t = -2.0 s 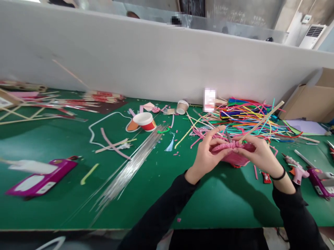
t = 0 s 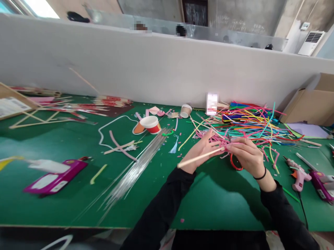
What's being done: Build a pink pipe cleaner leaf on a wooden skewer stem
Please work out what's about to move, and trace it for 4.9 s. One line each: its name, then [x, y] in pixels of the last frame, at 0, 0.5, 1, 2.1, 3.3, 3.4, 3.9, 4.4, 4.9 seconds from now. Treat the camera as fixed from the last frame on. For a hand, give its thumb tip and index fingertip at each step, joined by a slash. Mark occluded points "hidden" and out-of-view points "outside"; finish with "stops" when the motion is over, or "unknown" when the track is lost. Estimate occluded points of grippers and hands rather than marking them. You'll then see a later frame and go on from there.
pink pipe cleaner leaf on a wooden skewer: [228, 143] [215, 120] [219, 121] [212, 122] [216, 123] [218, 123] [219, 124] [222, 127] [212, 121]
left hand: [213, 127]/[222, 133] [212, 130]/[207, 124] [227, 145]/[220, 137] [230, 146]/[220, 142] [229, 146]/[224, 143] [230, 147]/[222, 141] [231, 148]/[225, 145] [231, 149]/[226, 148] [228, 148]/[223, 143]
right hand: [233, 151]/[224, 150] [237, 148]/[236, 140] [233, 150]/[233, 147] [235, 153]/[247, 148] [245, 144]/[240, 149] [242, 146]/[239, 150] [239, 149]/[238, 152] [241, 153]/[239, 153] [243, 148]/[241, 150]

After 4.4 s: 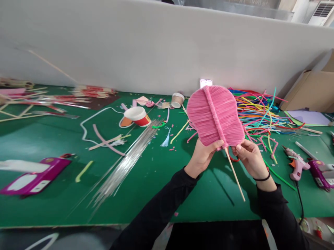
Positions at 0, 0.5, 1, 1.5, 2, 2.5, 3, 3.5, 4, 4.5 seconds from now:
pink pipe cleaner leaf on a wooden skewer: [214, 117] [203, 111] [204, 112] [206, 113] [208, 113] [213, 116] [215, 117] [220, 121] [229, 129] [223, 159]
left hand: [226, 142]/[220, 140] [222, 140]/[217, 135] [225, 141]/[220, 142] [224, 142]/[220, 140] [225, 141]/[221, 140] [225, 142]/[220, 138] [224, 141]/[220, 134] [224, 144]/[222, 139] [203, 121]/[214, 129] [227, 147]/[230, 119]
right hand: [237, 147]/[235, 145] [239, 141]/[237, 143] [236, 141]/[235, 146] [236, 143]/[234, 143] [239, 141]/[235, 145] [236, 145]/[234, 147] [241, 145]/[231, 148] [243, 154]/[228, 156] [246, 122]/[244, 124] [235, 134]/[233, 148]

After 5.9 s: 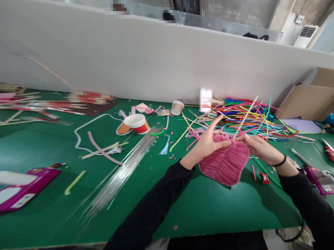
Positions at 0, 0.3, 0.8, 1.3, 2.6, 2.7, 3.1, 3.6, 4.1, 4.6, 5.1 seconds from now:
pink pipe cleaner leaf on a wooden skewer: [225, 160] [227, 159] [229, 163] [229, 162] [228, 158] [228, 156] [205, 175] [199, 177] [203, 180] [202, 182] [202, 183]
scissors with red and yellow handles: [234, 161] [234, 161] [234, 161] [234, 161] [234, 161] [234, 161] [234, 161] [238, 149] [251, 158] [234, 161] [234, 162]
left hand: [234, 142]/[226, 115] [233, 139]/[228, 119] [232, 141]/[230, 123] [229, 137]/[224, 120] [228, 135]/[222, 117] [224, 129]/[221, 115] [209, 155]/[211, 133] [202, 158]/[205, 137] [208, 162]/[210, 137] [210, 158]/[210, 137] [212, 160]/[211, 137]
right hand: [241, 136]/[233, 141] [234, 146]/[231, 142] [231, 146]/[233, 148] [229, 146]/[230, 145] [228, 143]/[233, 143] [230, 140]/[235, 141] [238, 149]/[237, 149] [236, 152]/[239, 143] [245, 177]/[253, 154] [244, 167]/[237, 159] [242, 167]/[235, 157]

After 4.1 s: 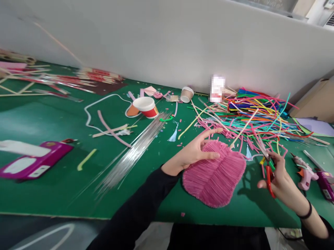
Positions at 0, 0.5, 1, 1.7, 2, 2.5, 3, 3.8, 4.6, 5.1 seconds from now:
pink pipe cleaner leaf on a wooden skewer: [214, 174] [214, 175] [214, 177] [215, 177] [215, 176] [215, 177] [215, 176] [217, 176] [220, 174] [221, 175]
scissors with red and yellow handles: [266, 157] [250, 159] [249, 159] [251, 159] [251, 157] [252, 157] [247, 157] [247, 149] [246, 145] [245, 145]
left hand: [222, 156]/[223, 130] [225, 152]/[224, 129] [227, 155]/[224, 129] [225, 154]/[222, 129] [225, 153]/[222, 130] [225, 153]/[223, 131] [225, 153]/[224, 134] [225, 151]/[225, 134] [224, 149]/[224, 134] [225, 150]/[225, 138]
right hand: [256, 175]/[266, 153] [257, 165]/[251, 156] [253, 165]/[247, 154] [258, 166]/[250, 156] [256, 165]/[251, 155] [258, 165]/[252, 156] [253, 163]/[246, 151] [255, 150]/[256, 140] [252, 140]/[252, 142] [252, 144]/[249, 140]

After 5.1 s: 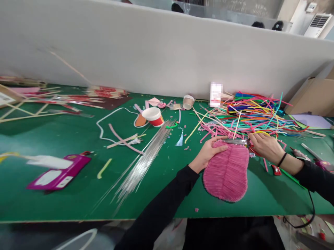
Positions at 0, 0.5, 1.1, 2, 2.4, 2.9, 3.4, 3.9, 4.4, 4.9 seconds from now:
pink pipe cleaner leaf on a wooden skewer: [227, 171] [227, 173] [228, 176] [228, 177] [229, 175] [229, 177] stops
left hand: [228, 148]/[227, 137] [229, 148]/[224, 134] [231, 151]/[227, 134] [232, 151]/[226, 135] [230, 149]/[224, 133] [230, 150]/[225, 133] [229, 151]/[224, 133] [230, 150]/[224, 132] [230, 150]/[225, 134] [230, 150]/[224, 135]
right hand: [252, 140]/[249, 137] [252, 145]/[250, 137] [248, 147]/[245, 141] [248, 144]/[249, 140] [253, 146]/[249, 138] [250, 152]/[244, 144] [253, 146]/[245, 142] [254, 145]/[246, 142] [254, 143]/[250, 139] [258, 150]/[251, 143]

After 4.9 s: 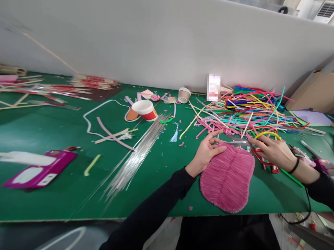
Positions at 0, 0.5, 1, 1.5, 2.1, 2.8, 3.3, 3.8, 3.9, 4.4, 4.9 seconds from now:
pink pipe cleaner leaf on a wooden skewer: [228, 178] [222, 166] [223, 165] [218, 157] [220, 154] [223, 156] [224, 162] [222, 162] [221, 161] [224, 135] [219, 125]
scissors with red and yellow handles: [249, 143] [260, 131] [248, 161] stops
left hand: [227, 148]/[222, 131] [218, 138]/[213, 129] [217, 138]/[212, 126] [208, 132]/[199, 123] [203, 130]/[203, 122] [210, 131]/[203, 120] [216, 135]/[214, 123] [218, 139]/[214, 125] [218, 138]/[213, 124] [198, 121]/[204, 121] [212, 132]/[213, 127]
right hand: [257, 148]/[250, 141] [260, 138]/[262, 128] [245, 136]/[242, 141] [232, 134]/[228, 136] [235, 132]/[235, 136] [234, 131]/[235, 135] [239, 130]/[234, 137] [238, 133]/[233, 138] [237, 134]/[234, 138] [244, 121]/[243, 126] [232, 149]/[231, 142]

